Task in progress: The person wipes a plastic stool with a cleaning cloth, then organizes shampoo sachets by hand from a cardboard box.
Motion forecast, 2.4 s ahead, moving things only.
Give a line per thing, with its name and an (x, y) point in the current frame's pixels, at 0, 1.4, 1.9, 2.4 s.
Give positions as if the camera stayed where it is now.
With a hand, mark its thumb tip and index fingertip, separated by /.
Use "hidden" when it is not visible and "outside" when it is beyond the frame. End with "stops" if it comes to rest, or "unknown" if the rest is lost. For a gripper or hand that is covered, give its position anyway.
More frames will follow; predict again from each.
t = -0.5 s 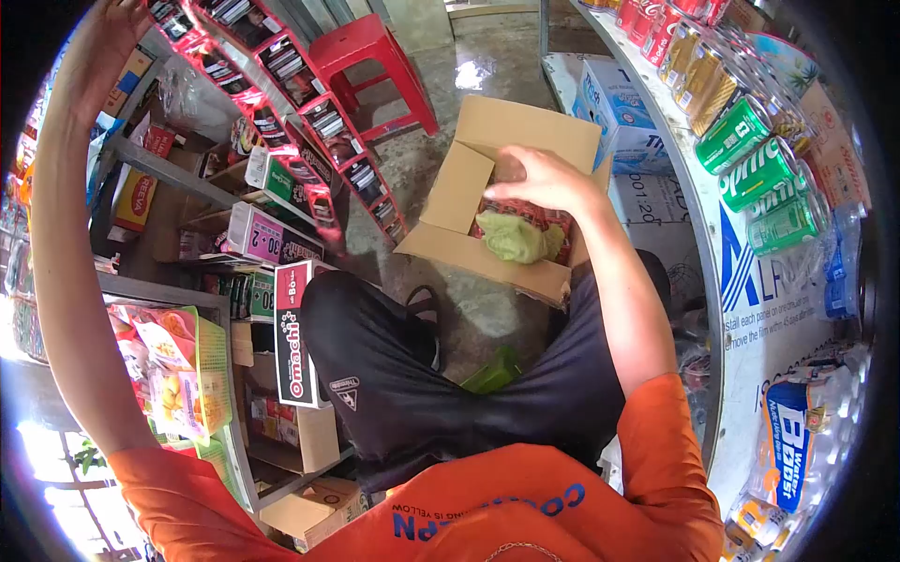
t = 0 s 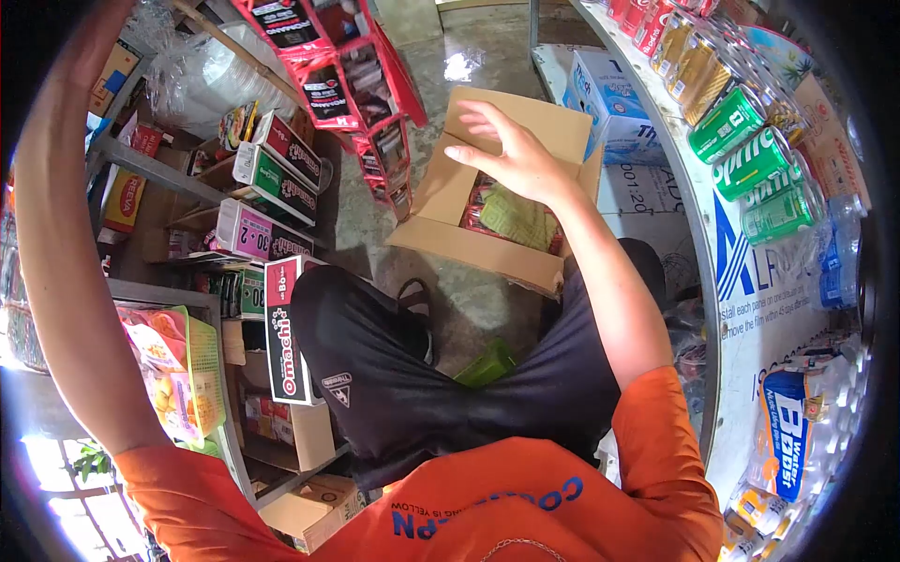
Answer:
strip of red shampoo sachets: (345, 96) (422, 72) (475, 114) (486, 127)
right hand: (452, 152)/(463, 106) (431, 173)/(426, 162) (488, 98)/(463, 100) (501, 65)/(477, 82)

